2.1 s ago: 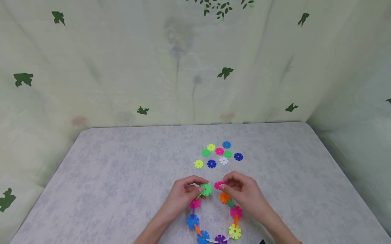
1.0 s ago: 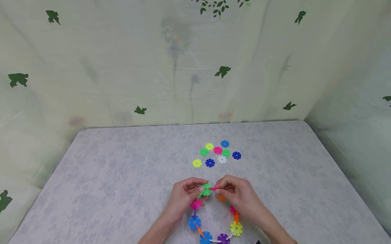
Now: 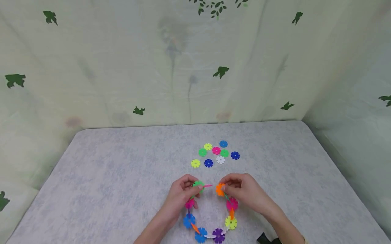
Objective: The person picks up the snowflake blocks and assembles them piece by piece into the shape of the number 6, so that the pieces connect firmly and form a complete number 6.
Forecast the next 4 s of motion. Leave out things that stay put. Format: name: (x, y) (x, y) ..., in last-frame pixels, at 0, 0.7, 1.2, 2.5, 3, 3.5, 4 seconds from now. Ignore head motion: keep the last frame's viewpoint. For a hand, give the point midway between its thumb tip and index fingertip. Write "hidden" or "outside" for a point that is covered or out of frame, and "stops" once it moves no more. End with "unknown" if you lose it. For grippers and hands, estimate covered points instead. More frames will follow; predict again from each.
pink snowflake block: (208, 186) (209, 186) (210, 186) (212, 189) stops
dark blue snowflake block: (235, 155) (235, 155) (235, 155) (235, 155) (237, 158) (237, 165) (224, 177)
right hand: (214, 188) (212, 184) (212, 184) (232, 157) (231, 158) (230, 163) (220, 173)

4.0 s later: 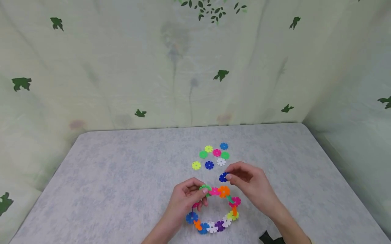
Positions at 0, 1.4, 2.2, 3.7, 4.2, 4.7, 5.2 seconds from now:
dark blue snowflake block: (224, 178) (212, 189) (210, 184) stops
green snowflake block: (225, 156) (225, 156) (225, 156) (231, 159) (231, 168) (222, 178) (219, 179)
right hand: (220, 174) (210, 189) (220, 166) (225, 157) (225, 165) (216, 175) (213, 176)

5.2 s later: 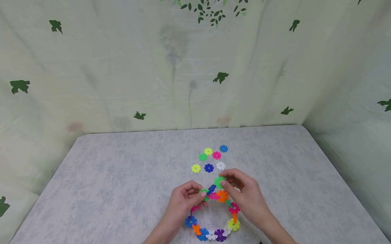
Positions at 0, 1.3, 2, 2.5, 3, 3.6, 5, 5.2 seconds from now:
multicolored snowflake block assembly: (213, 216) (210, 219) (210, 218) (210, 218) (210, 219) (211, 221) (211, 223) (211, 224)
pink snowflake block: (213, 197) (204, 199) (205, 198) (205, 198) (205, 200) (206, 202) stops
dark blue snowflake block: (211, 189) (201, 194) (200, 192) (200, 192) (202, 194) (202, 195) stops
green snowflake block: (219, 182) (205, 186) (205, 185) (204, 185) (207, 186) stops
white snowflake block: (221, 165) (221, 165) (221, 166) (223, 168) (221, 176) (215, 181) (211, 181) (211, 181)
left hand: (201, 191) (198, 186) (196, 185) (197, 184) (198, 184) stops
right hand: (213, 179) (208, 173) (215, 167) (217, 168) (215, 173) (210, 180) (216, 163) (220, 151)

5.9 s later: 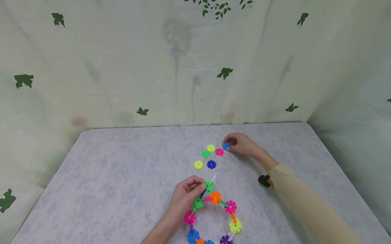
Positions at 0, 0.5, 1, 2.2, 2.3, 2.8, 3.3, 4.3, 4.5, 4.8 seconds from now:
pink snowflake block: (207, 200) (207, 200) (207, 200) (207, 203) (207, 203) (207, 205) (205, 200) (199, 203) stops
dark blue snowflake block: (203, 194) (203, 194) (203, 194) (203, 200) (202, 201) (202, 202) (200, 194) (195, 200) stops
green snowflake block: (208, 186) (209, 186) (209, 186) (209, 190) (209, 190) (209, 191) (205, 186) (199, 192) stops
white snowflake block: (213, 178) (214, 178) (213, 178) (214, 182) (214, 182) (214, 185) (207, 178) (202, 182) stops
light blue snowflake block: (227, 146) (228, 152) (230, 167) (221, 175) (220, 176) (219, 178) (210, 171) (204, 175) stops
dark blue snowflake block: (211, 164) (211, 164) (211, 164) (211, 164) (211, 164) (211, 164) (211, 164) (214, 168) (215, 169) (216, 173)
right hand: (220, 146) (222, 152) (223, 165) (214, 172) (213, 172) (211, 174) (217, 163) (207, 168) (208, 170) (210, 172)

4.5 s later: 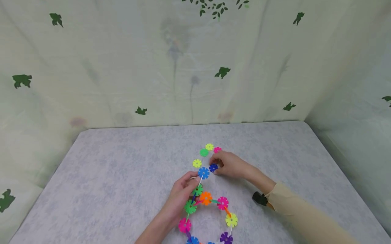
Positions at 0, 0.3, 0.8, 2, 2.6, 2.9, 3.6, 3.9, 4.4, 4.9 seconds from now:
pink snowflake block: (199, 202) (199, 202) (199, 203) (199, 210) stops
dark blue snowflake block: (194, 199) (195, 198) (194, 201) (195, 207) stops
green snowflake block: (198, 190) (198, 190) (197, 192) (199, 197) (199, 199) (200, 200) (199, 199) stops
white snowflake block: (201, 181) (200, 181) (200, 182) (202, 187) (202, 189) (203, 190) (201, 189) stops
light blue snowflake block: (204, 173) (203, 173) (202, 174) (205, 180) (205, 181) (207, 182) (204, 181) stops
dark blue snowflake block: (213, 168) (215, 171) (216, 174) (214, 177) (214, 178) (215, 179) (212, 177) (212, 179) (211, 176) (211, 176)
pink snowflake block: (218, 150) (218, 150) (218, 150) (218, 150) (218, 150) (218, 150) (218, 150) (218, 150) (220, 155) (223, 163)
left hand: (195, 176) (195, 176) (195, 176) (199, 181) (199, 183) (200, 185) (199, 183) (199, 185) (198, 182) (198, 181)
right hand: (206, 169) (208, 171) (210, 174) (208, 178) (208, 180) (208, 181) (215, 155) (213, 150) (215, 154) (217, 161)

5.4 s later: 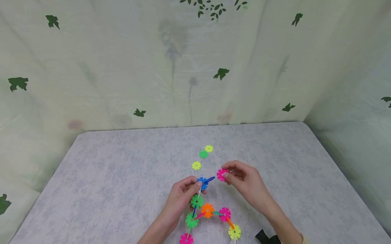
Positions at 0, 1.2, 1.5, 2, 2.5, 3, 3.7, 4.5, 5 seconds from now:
pink snowflake block: (200, 216) (196, 218) (197, 218) (199, 219) (198, 219) (199, 217) (197, 219) (195, 225) (196, 224)
dark blue snowflake block: (194, 211) (191, 214) (193, 213) (193, 215) (193, 215) (193, 213) (191, 215) (189, 221) (190, 221)
green snowflake block: (197, 201) (194, 204) (195, 204) (195, 204) (195, 205) (195, 203) (194, 205) (190, 211) (190, 210)
white snowflake block: (199, 192) (197, 196) (197, 195) (198, 196) (197, 195) (197, 195) (194, 198) (190, 201) (191, 200)
light blue snowflake block: (202, 183) (200, 185) (201, 185) (201, 186) (200, 186) (199, 184) (195, 185) (195, 193) (195, 193)
dark blue snowflake block: (210, 180) (207, 184) (208, 181) (207, 182) (207, 182) (207, 180) (202, 180) (199, 186) (199, 186)
pink snowflake block: (222, 175) (215, 181) (216, 178) (214, 178) (214, 178) (213, 177) (209, 175) (204, 180) (206, 180)
yellow snowflake block: (196, 165) (196, 165) (196, 165) (196, 165) (198, 166) (210, 163) (221, 174) (214, 180) (215, 181)
right hand: (216, 172) (208, 179) (209, 168) (195, 162) (194, 166) (205, 162) (219, 173) (210, 182) (206, 182)

